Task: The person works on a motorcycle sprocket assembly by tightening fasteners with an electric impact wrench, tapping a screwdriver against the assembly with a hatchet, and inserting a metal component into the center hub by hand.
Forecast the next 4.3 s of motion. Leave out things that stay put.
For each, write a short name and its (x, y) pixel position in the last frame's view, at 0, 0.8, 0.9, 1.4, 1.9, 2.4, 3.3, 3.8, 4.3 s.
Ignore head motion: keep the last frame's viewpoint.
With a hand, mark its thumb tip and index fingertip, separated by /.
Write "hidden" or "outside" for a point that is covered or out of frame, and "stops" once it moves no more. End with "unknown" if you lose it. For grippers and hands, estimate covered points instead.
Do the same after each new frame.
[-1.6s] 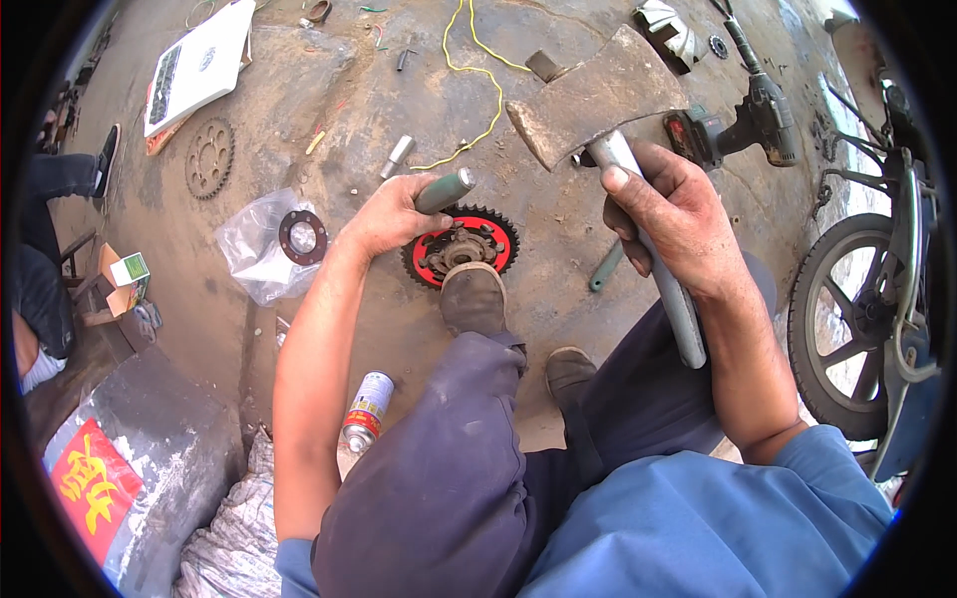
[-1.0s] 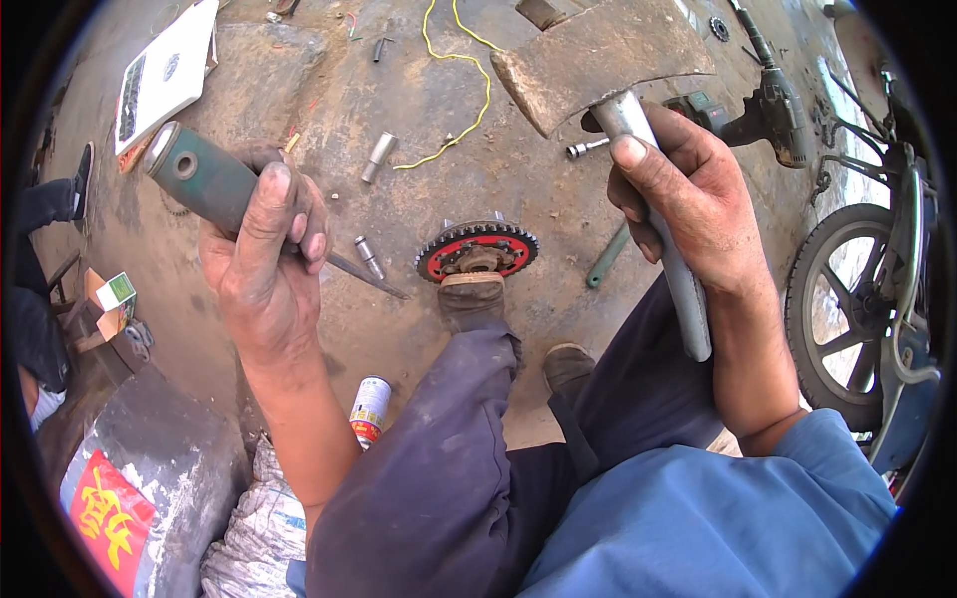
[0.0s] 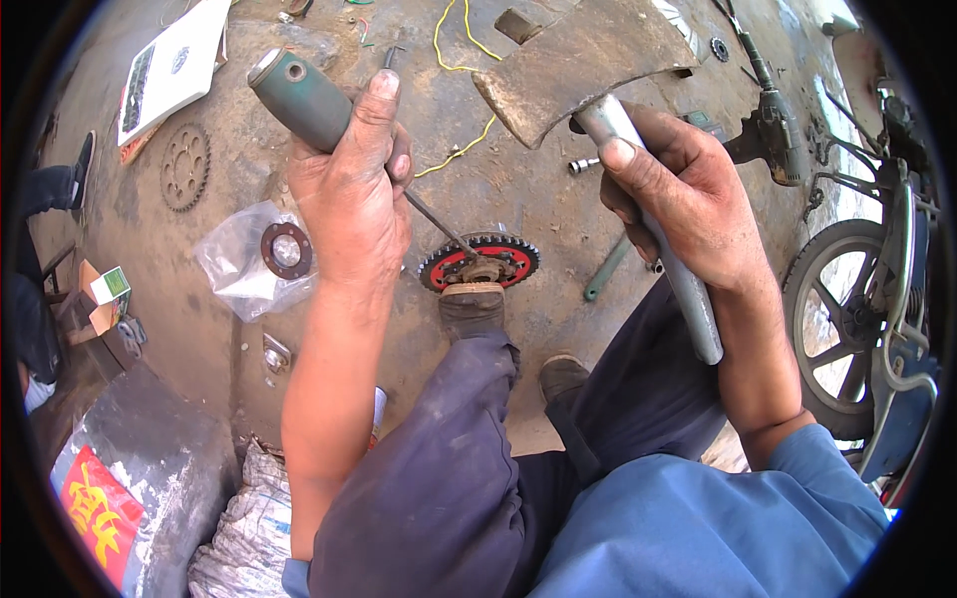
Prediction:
rusty hatchet with metal handle: (604, 117) (764, 64) (768, 74) outside (539, 284) (506, 273) (600, 145) (609, 171) (634, 113)
green-handled screwdriver: (329, 127) (345, 174) (345, 169) (464, 138) (379, 230) (402, 245) (409, 248) (423, 217) (420, 129)
left hand: (389, 78)/(371, 118) (411, 134)/(384, 136) (422, 134)/(394, 128) (529, 127)/(494, 117) (410, 221)/(399, 224) (436, 245)/(424, 246) (443, 257)/(432, 237) (434, 250)/(428, 228) (510, 133)/(477, 98)
right hand: (595, 141)/(594, 158) (657, 15)/outside (667, 41)/outside (596, 82)/outside (552, 319)/(555, 282) (529, 297)/(522, 261) (596, 178)/(588, 165) (605, 207)/(595, 190) (633, 145)/(618, 131)

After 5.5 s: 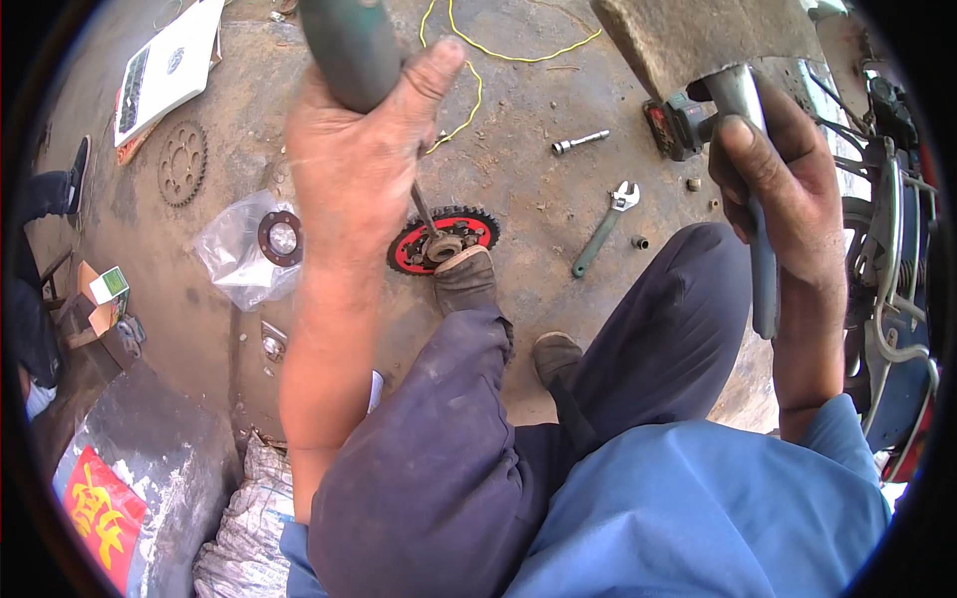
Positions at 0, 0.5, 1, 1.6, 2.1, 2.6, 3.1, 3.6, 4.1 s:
rusty hatchet with metal handle: (730, 82) (503, 231) (509, 202) (516, 214) (494, 236) (559, 129) (580, 128) (597, 128) (637, 113)
green-handled screwdriver: (363, 78) (364, 255) (367, 250) (365, 249) (365, 251) (372, 261) (443, 200) (335, 137) (459, 128)
left hand: (450, 65)/(421, 73) (391, 244)/(386, 248) (396, 244)/(391, 252) (393, 238)/(387, 245) (394, 243)/(389, 247) (405, 258)/(391, 242) (447, 221)/(445, 200) (405, 123)/(388, 132) (543, 157)/(503, 131)
right hand: (719, 123)/(695, 93) (507, 268)/(517, 241) (501, 238)/(520, 225) (503, 247)/(528, 232) (494, 259)/(519, 245) (540, 154)/(554, 171) (558, 154)/(574, 175) (578, 153)/(591, 176) (622, 136)/(626, 163)

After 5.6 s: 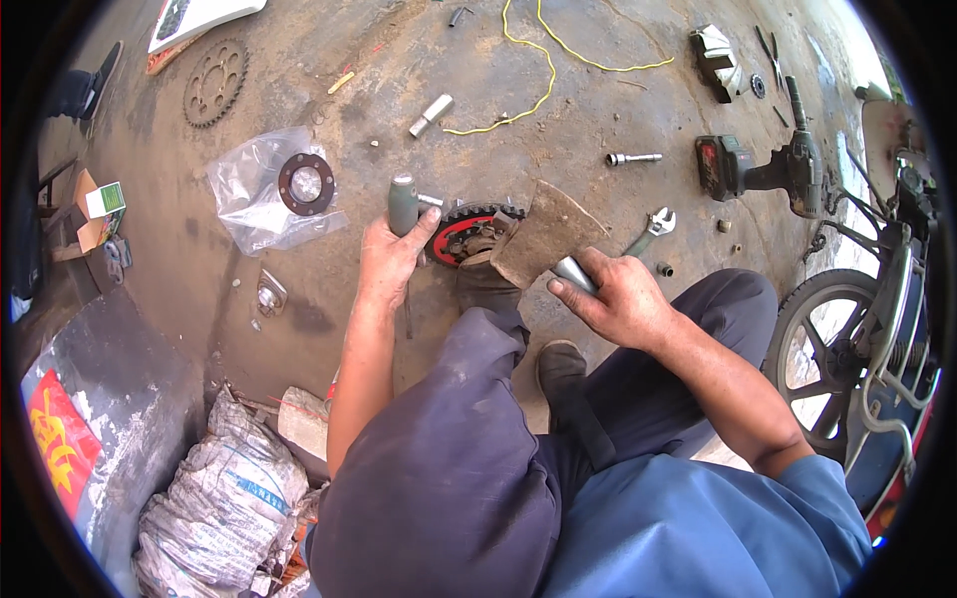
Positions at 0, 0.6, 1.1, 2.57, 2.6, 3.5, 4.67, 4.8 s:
rusty hatchet with metal handle: (562, 263) (564, 216) (548, 210) (538, 193) (547, 186) (585, 206) (669, 139) (689, 121)
green-handled screwdriver: (402, 218) (407, 217) (408, 216) (404, 218) (404, 218) (368, 169) (381, 145) (430, 128)
left hand: (439, 212)/(431, 219) (445, 220)/(438, 220) (447, 218)/(438, 216) (441, 218)/(435, 217) (442, 221)/(434, 218) (394, 166)/(383, 162) (453, 120)/(419, 103) (514, 119)/(477, 107)
right hand: (560, 292)/(585, 282) (567, 248)/(583, 236) (554, 244)/(557, 221) (541, 227)/(545, 203) (546, 215)/(552, 192) (604, 229)/(611, 222) (661, 162)/(649, 151) (683, 152)/(666, 139)

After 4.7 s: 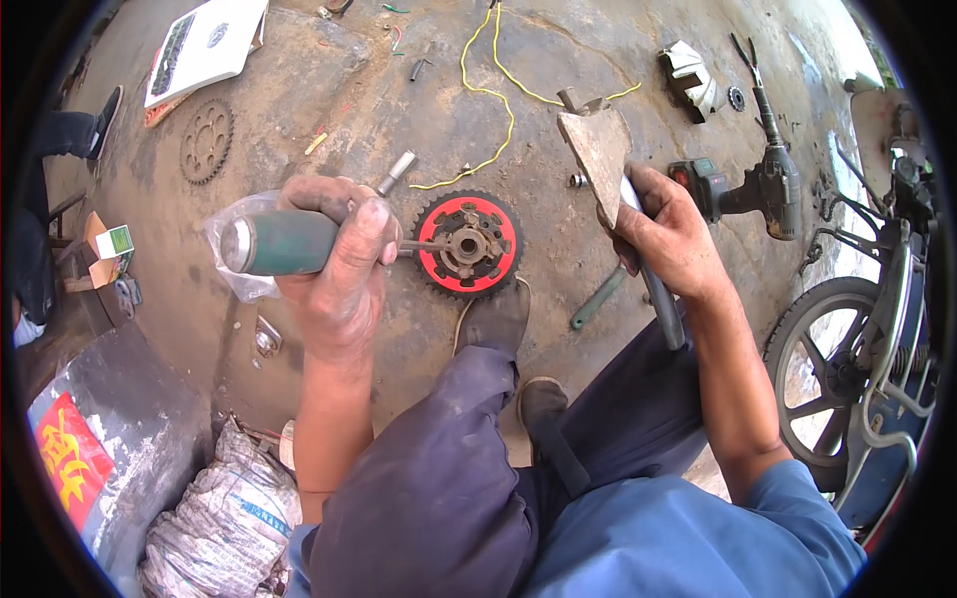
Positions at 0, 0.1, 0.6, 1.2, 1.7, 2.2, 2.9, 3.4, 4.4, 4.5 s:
rusty hatchet with metal handle: (613, 182) (624, 166) (645, 206) (538, 228) (526, 224) (533, 236) (539, 244) (538, 247) (535, 262) (552, 253)
green-handled screwdriver: (309, 244) (346, 226) (381, 262) (379, 235) (417, 250) stops
left hand: (365, 214)/(339, 200) (422, 203)/(389, 195) (447, 248)/(420, 233) (412, 225)/(393, 226) (444, 256)/(430, 247) stops
right hand: (601, 209)/(596, 195) (614, 201)/(604, 186) (614, 247)/(612, 235) (551, 244)/(566, 220) (544, 252)/(542, 227) (559, 262)/(557, 243) (552, 265)/(549, 248) (561, 265)/(563, 238) (562, 277)/(566, 251) (570, 271)/(577, 243)

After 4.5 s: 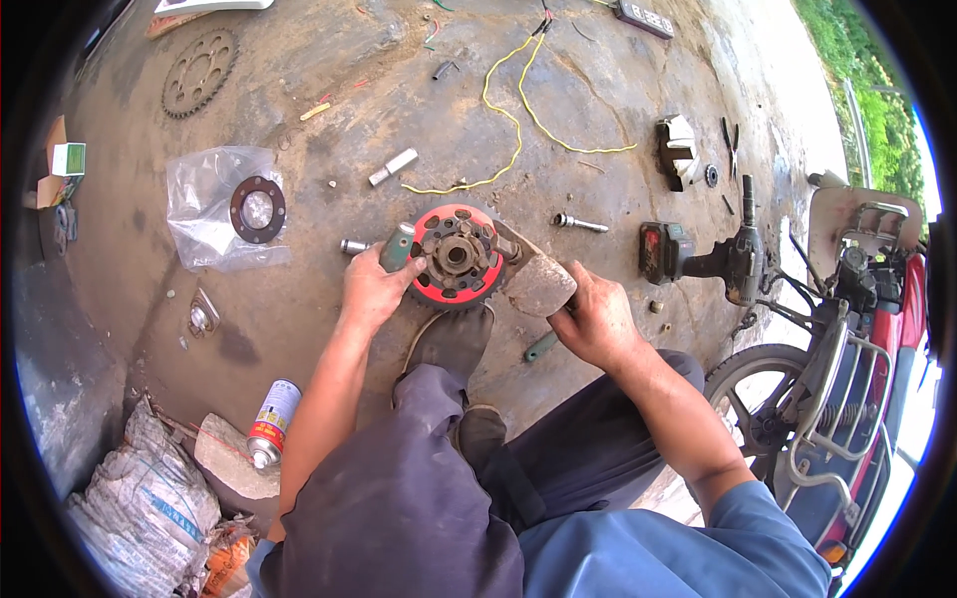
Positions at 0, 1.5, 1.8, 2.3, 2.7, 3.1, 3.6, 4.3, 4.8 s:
rusty hatchet with metal handle: (541, 284) (558, 190) stops
green-handled screwdriver: (393, 254) (347, 229) stops
red and black sprocket hub assembly: (456, 256) (456, 248) (455, 250) (439, 248) (465, 207) (585, 263) (627, 316) (621, 311) (609, 308)
small metal spacer sleeve: hidden hidden hidden (609, 343) (609, 343) (591, 340) (674, 367) (657, 324) (647, 321)
left hand: (421, 263)/(403, 258) (463, 282)/(463, 211) (458, 283)/(462, 204) (444, 275)/(461, 187) (484, 198)/(482, 146) (597, 211)/(628, 249) (638, 293)/(650, 312) (620, 286)/(641, 297) (605, 280)/(629, 295)
right hand: (550, 304)/(561, 279) (586, 250)/(591, 219) (619, 311)/(622, 279) (703, 305)/(706, 273) (709, 345)/(711, 330) (581, 350)/(596, 333) (660, 388)/(674, 361) (639, 351)/(659, 327) (635, 339)/(644, 325)

